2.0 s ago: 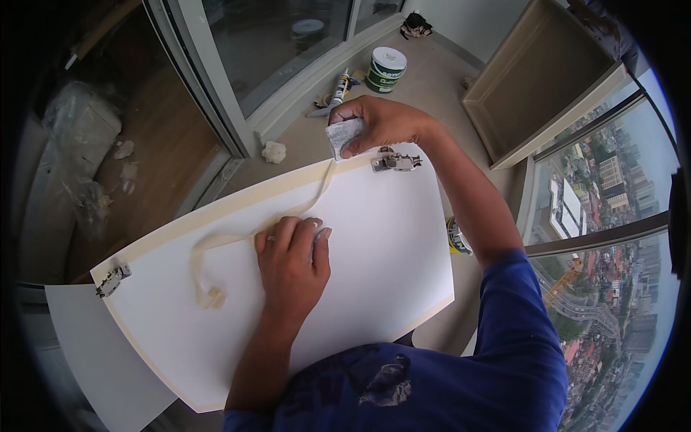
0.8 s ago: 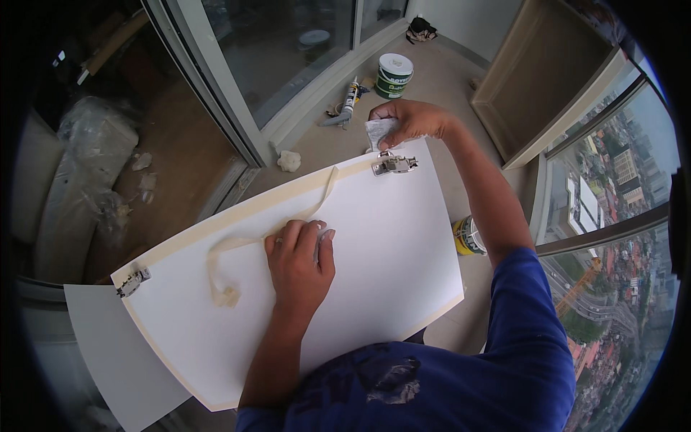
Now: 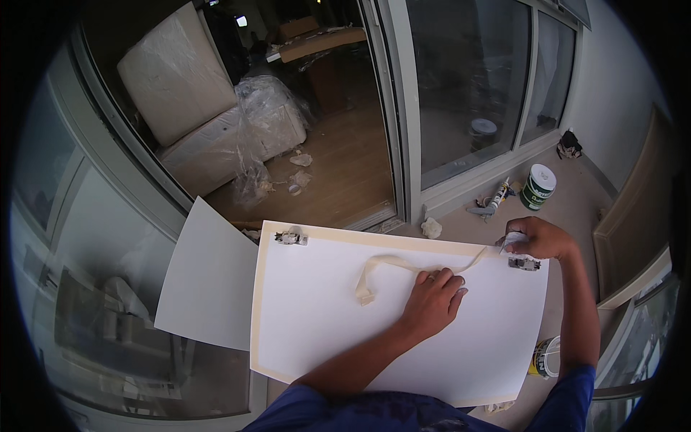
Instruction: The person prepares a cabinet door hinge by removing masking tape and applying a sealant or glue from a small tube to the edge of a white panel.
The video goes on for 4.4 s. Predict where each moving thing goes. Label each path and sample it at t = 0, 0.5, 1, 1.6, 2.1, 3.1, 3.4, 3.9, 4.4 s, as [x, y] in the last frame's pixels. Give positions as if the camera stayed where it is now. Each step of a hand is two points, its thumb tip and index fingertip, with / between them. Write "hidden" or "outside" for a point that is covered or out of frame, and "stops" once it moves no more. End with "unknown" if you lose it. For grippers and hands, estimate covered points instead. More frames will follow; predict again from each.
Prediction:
grey sandpaper piece: [513, 241] [537, 226] [501, 248] [517, 250] [565, 250] [541, 243] [553, 256] [549, 251] [547, 250]
left hand: [462, 292]/[460, 287] [460, 296]/[458, 290] [461, 297]/[459, 292] [463, 299]/[462, 293] [462, 297]/[460, 291] [499, 258]/[500, 259] [513, 269]/[511, 268] [509, 265]/[508, 261] [507, 263]/[506, 262]
right hand: [509, 253]/[511, 243] [532, 228]/[532, 222] [508, 253]/[501, 248] [525, 255]/[520, 251] [566, 246]/[565, 242] [550, 249]/[543, 236] [558, 264]/[552, 254] [553, 259]/[549, 250] [551, 261]/[549, 249]

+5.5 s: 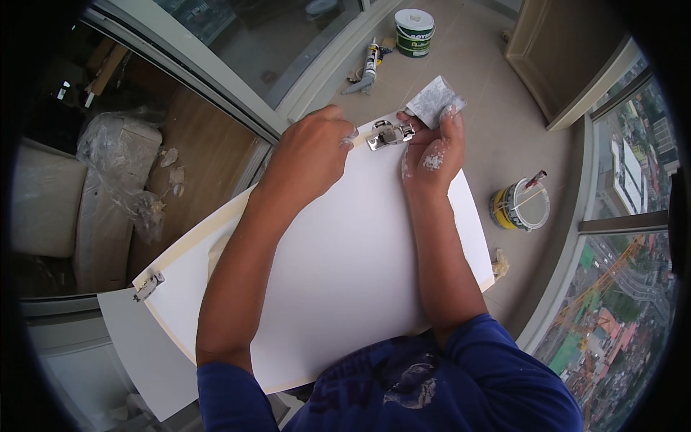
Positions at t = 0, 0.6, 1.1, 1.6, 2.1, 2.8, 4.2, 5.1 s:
left hand: [345, 143]/[350, 134] [360, 137]/[356, 140] [357, 141]/[361, 141] [355, 140]/[362, 139] [360, 139]/[364, 135] [359, 137]/[365, 135] [362, 128]/[370, 117] [367, 130]/[369, 126]

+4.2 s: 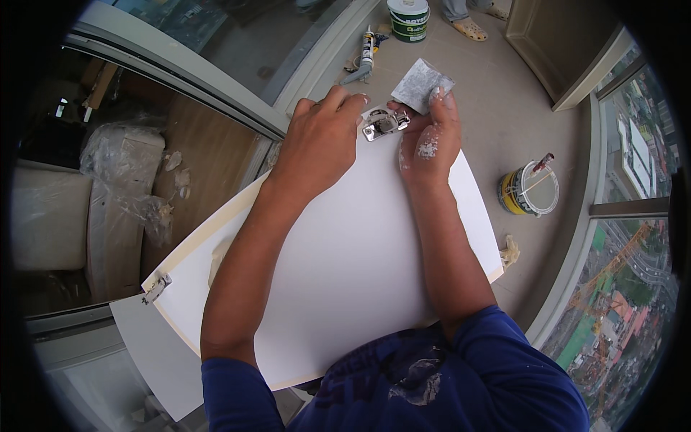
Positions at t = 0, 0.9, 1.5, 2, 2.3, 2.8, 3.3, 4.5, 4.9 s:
grey sandpaper piece: [421, 86] [423, 87] [426, 87] [420, 86] [426, 85] [427, 83] [431, 82] [381, 103] [309, 134]
beige masking tape strip: [219, 253] [219, 253] [219, 253] [242, 244] [227, 246] [209, 295] [165, 358] [213, 282] [213, 282]
left hand: [351, 120]/[359, 107] [358, 121]/[360, 117] [245, 212]/[258, 215] [317, 177]/[306, 163] [284, 215]/[280, 213] [196, 338]/[198, 343] [160, 413]/[155, 406] [264, 253]/[256, 256] [258, 258]/[251, 263]
right hand: [440, 90]/[425, 75] [442, 90]/[427, 73] [446, 90]/[431, 72] [438, 89]/[424, 74] [443, 90]/[430, 74] [441, 89]/[431, 78] [445, 85]/[438, 79] [385, 122]/[380, 111] [315, 150]/[313, 134]

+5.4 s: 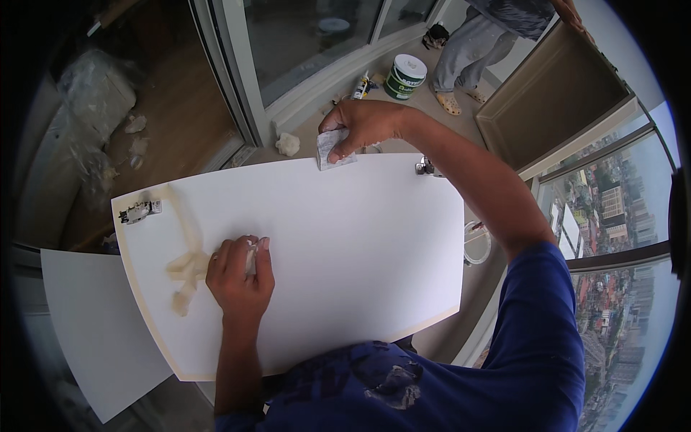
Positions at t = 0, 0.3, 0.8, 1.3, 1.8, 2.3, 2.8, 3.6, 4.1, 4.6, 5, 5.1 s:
grey sandpaper piece: [334, 149] [417, 146] [384, 149] [399, 152] [298, 152] [257, 155] [185, 163] [323, 149] [423, 150] [430, 133] [392, 147] [366, 151]
right hand: [338, 162]/[336, 149] [419, 161]/[417, 151] [384, 165]/[382, 155] [399, 168]/[398, 158] [296, 170]/[294, 155] [257, 173]/[253, 156] [184, 180]/[187, 165] [323, 166]/[322, 141] [422, 164]/[417, 152] [428, 140]/[426, 128] [399, 155]/[398, 150] [370, 158]/[368, 155]

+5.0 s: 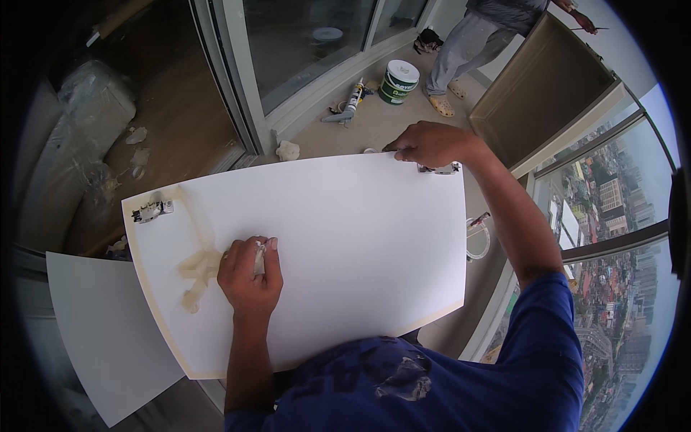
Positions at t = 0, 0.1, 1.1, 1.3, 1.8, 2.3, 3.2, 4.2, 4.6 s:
grey sandpaper piece: [391, 147] [367, 151] [420, 148] [426, 150] [280, 159] [210, 175] [197, 174] [331, 158] [357, 154]
left hand: [270, 241]/[265, 244] [271, 240]/[267, 244] [266, 243]/[262, 244] [271, 243]/[266, 246] [276, 242]/[269, 244] [273, 244]/[266, 248] [272, 236]/[266, 238] [264, 242]/[264, 226] [254, 240]/[256, 227]
right hand: [398, 154]/[396, 149] [370, 158]/[368, 155] [421, 158]/[419, 154] [423, 161]/[421, 151] [289, 163]/[281, 158] [227, 172]/[222, 170] [217, 173]/[217, 173] [342, 160]/[333, 151] [370, 156]/[364, 150]

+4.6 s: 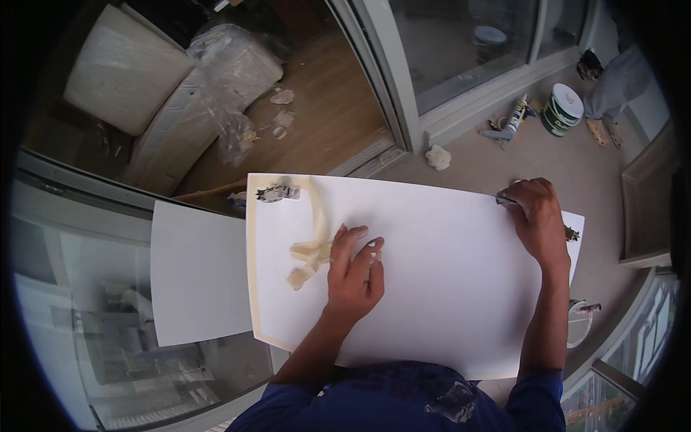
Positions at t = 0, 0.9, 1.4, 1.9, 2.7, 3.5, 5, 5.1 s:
grey sandpaper piece: [505, 199] [535, 207] [500, 193] [336, 173] [340, 164] [555, 201] [582, 191] [592, 188]
beige masking tape strip: [316, 246] [316, 246] [316, 246] [316, 246] [329, 252] [321, 247] [313, 228] [328, 221]
left hand: [374, 254]/[380, 244] [363, 253]/[366, 238] [368, 252]/[371, 238] [366, 254]/[373, 247] [357, 280]/[366, 270] [346, 274]/[352, 267] [315, 261]/[321, 255] [308, 251]/[315, 246]
right hand: [517, 206]/[513, 198] [543, 216]/[541, 210] [500, 203]/[499, 191] [348, 181]/[345, 171] [348, 173]/[343, 162] [550, 219]/[548, 202] [576, 200]/[577, 183] [580, 190]/[581, 176]

